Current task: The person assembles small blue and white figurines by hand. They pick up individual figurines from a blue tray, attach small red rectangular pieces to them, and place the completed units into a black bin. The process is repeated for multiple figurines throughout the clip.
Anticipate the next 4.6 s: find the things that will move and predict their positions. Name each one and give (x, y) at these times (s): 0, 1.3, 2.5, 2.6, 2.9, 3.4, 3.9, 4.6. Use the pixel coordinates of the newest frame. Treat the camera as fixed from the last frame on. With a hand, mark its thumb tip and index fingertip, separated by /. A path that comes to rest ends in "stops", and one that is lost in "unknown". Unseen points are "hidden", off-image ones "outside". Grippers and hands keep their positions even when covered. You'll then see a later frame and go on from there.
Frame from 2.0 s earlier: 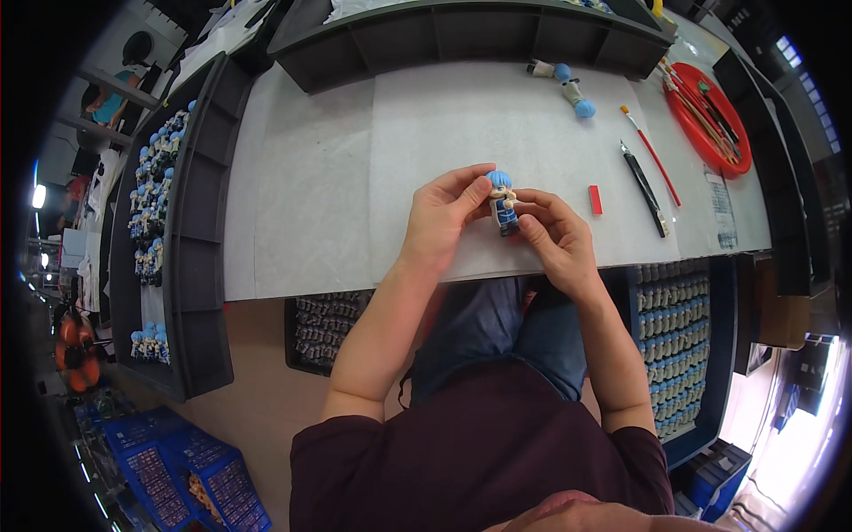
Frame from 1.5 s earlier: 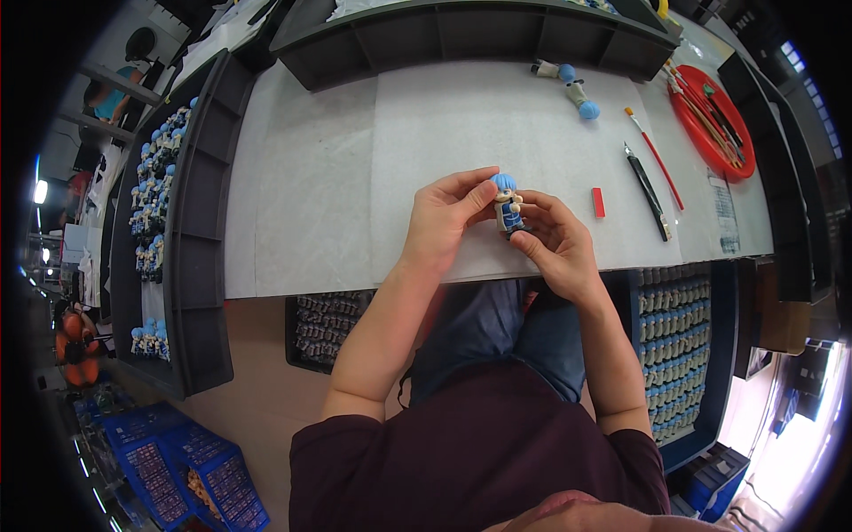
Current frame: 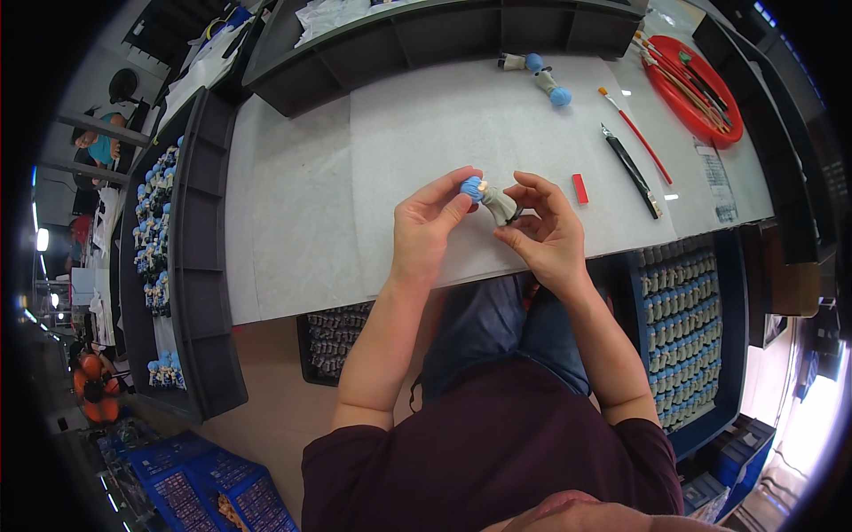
blue-haired figurine: (491, 201) (697, 414) hidden hidden hidden hidden hidden hidden
white tissue paper sheet: hidden hidden (784, 123) (784, 124) (790, 131) (785, 129) hidden (701, 377)
left hand: (469, 196)/(472, 169) (451, 193)/(452, 181) (572, 260)/(569, 230) (573, 267)/(570, 237) (578, 261)/(578, 232) (568, 266)/(572, 239) (583, 248)/(595, 236) (666, 387)/(707, 341)
right hand: (500, 230)/(515, 175) (697, 415)/(702, 414) (806, 190)/(806, 167) (806, 186)/(805, 165) (821, 162)/(823, 157) (813, 132)/(815, 147) unknown

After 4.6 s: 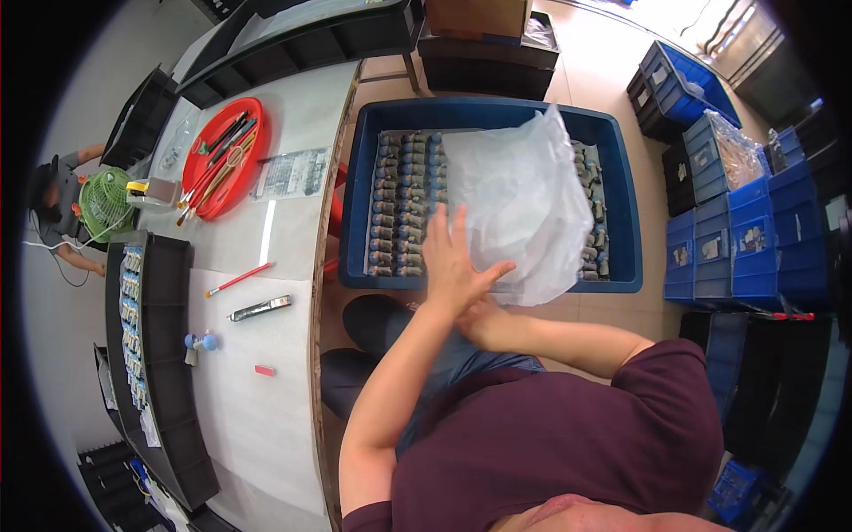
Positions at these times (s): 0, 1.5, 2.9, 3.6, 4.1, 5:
white tissue paper sheet: (519, 206) (499, 198) (494, 198) (489, 204) (483, 204) (481, 203)
left hand: (508, 268)/(463, 208) (440, 255)/(421, 233) (413, 271)/(388, 231) (416, 269)/(381, 233) (420, 279)/(379, 234) (415, 268)/(383, 239)
right hand: (459, 324)/(433, 301) (615, 226)/(612, 205) (381, 166)/(377, 148) (597, 251)/(615, 230) (579, 245)/(600, 230) (420, 174)/(414, 151)

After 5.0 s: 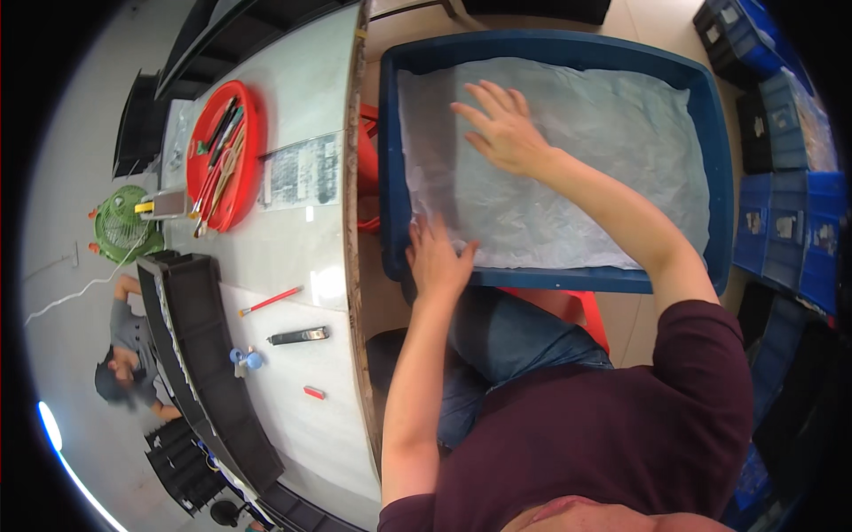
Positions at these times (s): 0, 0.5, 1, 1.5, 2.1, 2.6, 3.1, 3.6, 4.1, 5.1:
white tissue paper sheet: (552, 162) (549, 163) (578, 160) (539, 189) stops
left hand: (475, 246)/(434, 212) (475, 243)/(455, 233) (495, 221)/(453, 209) (469, 330)/(459, 316) (330, 421)/(312, 422) (325, 417)/(308, 416) (328, 410)/(310, 412) (329, 410)/(310, 413) (304, 459)/(283, 456) (213, 382)/(189, 359)
right hand: (473, 131)/(462, 102) (441, 104)/(432, 79) (688, 151)/(705, 136) (525, 151)/(506, 116) (509, 151)/(520, 121) (476, 250)/(459, 227) (486, 403)/(465, 403) (457, 417)/(438, 420) (352, 420)/(326, 428) (198, 343)/(184, 351)

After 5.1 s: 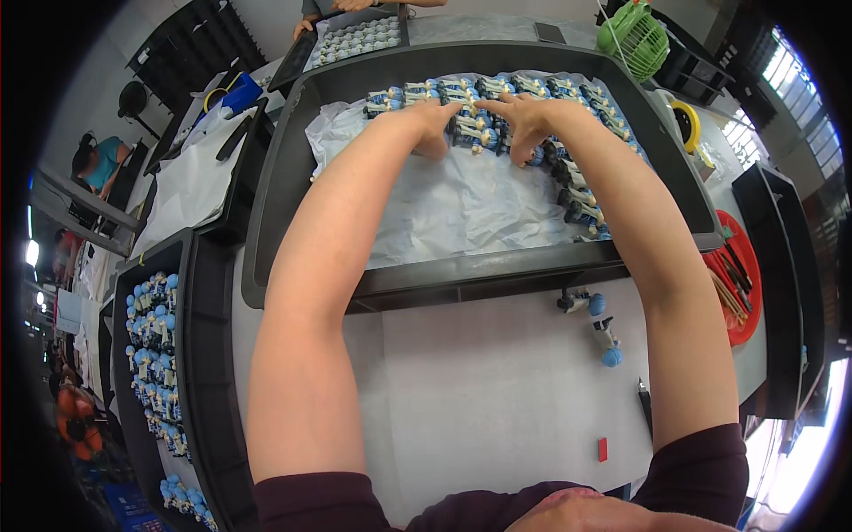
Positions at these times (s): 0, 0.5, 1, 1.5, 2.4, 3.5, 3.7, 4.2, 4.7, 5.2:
small bunch of blue-haired figurines: (437, 122) (430, 125) (435, 377) (489, 365) stops
small bunch of blue-haired figurines: (516, 136) (507, 135) (569, 146) (560, 361) (572, 364) stops
large bunch of blue-haired figurines: (575, 186) (575, 186) (575, 186) (575, 186) (603, 192) (595, 194) (596, 197) (594, 193) (609, 137) (503, 420)
left hand: (429, 154)/(457, 106) (423, 148)/(444, 97) (422, 402)/(466, 323) (487, 388)/(508, 325) (574, 231)/(585, 160) (573, 227)/(557, 154) (574, 228)/(559, 157) (578, 218)/(573, 158) (609, 176)/(598, 115) (504, 450)/(503, 393)
right hand: (528, 159)/(479, 104) (526, 163)/(467, 116) (568, 188)/(505, 113) (581, 372)/(528, 342) (628, 228)/(590, 145) (616, 233)/(583, 156) (610, 239)/(583, 161) (607, 235)/(584, 159) (636, 181)/(609, 107) (547, 416)/(509, 397)

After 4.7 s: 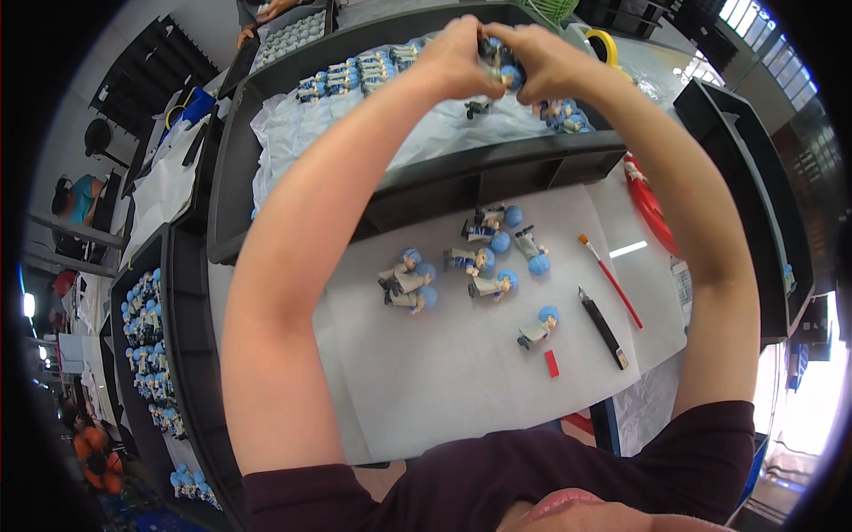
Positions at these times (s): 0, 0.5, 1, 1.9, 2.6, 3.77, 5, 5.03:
large bunch of blue-haired figurines: (499, 63) (429, 334) (446, 326) stops
small bunch of blue-haired figurines: (566, 117) (566, 117) (566, 117) (558, 111) (554, 112) (570, 54) (473, 268) (473, 268)
blue-haired figurine: (478, 108) (478, 108) (478, 108) (478, 108) (480, 100) (353, 356) (440, 406) (455, 407)
left hand: (501, 95)/(485, 47) (436, 363)/(414, 296) (440, 374)/(400, 302) (445, 393)/(397, 341) (474, 120)/(480, 95) (352, 386)/(356, 371) (443, 425)/(431, 410) (455, 429)/(444, 415)
right hand: (534, 96)/(495, 38) (475, 326)/(423, 301) (476, 312)/(447, 263) (573, 141)/(536, 100) (555, 133)/(535, 109) (575, 81)/(550, 24) (582, 365)/(599, 346) (572, 365)/(591, 344)

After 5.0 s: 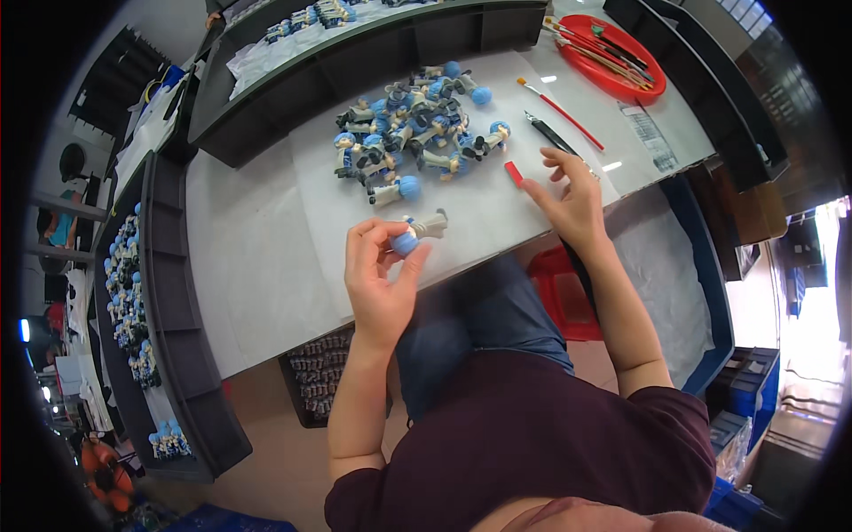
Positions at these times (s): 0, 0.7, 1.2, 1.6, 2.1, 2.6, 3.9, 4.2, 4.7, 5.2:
blue-haired figurine: (418, 233) (469, 225) (487, 227) (487, 228) (493, 230) (498, 226) (503, 228) stops
small red rectangular block: (514, 174) (544, 170) (523, 187) (482, 206) (475, 209) (473, 207) (465, 204) (474, 186) (478, 194) (532, 177)
left hand: (419, 246)/(403, 225) (480, 243)/(455, 229) (480, 244)/(465, 229) stops
right hand: (535, 181)/(547, 155) (556, 172)/(548, 163) (521, 194)/(519, 167) (486, 218)/(473, 195) (484, 217)/(488, 197) (491, 215)/(495, 200) (485, 210)/(493, 197) (490, 188)/(501, 173) (486, 202)/(501, 183) (532, 175)/(556, 164)

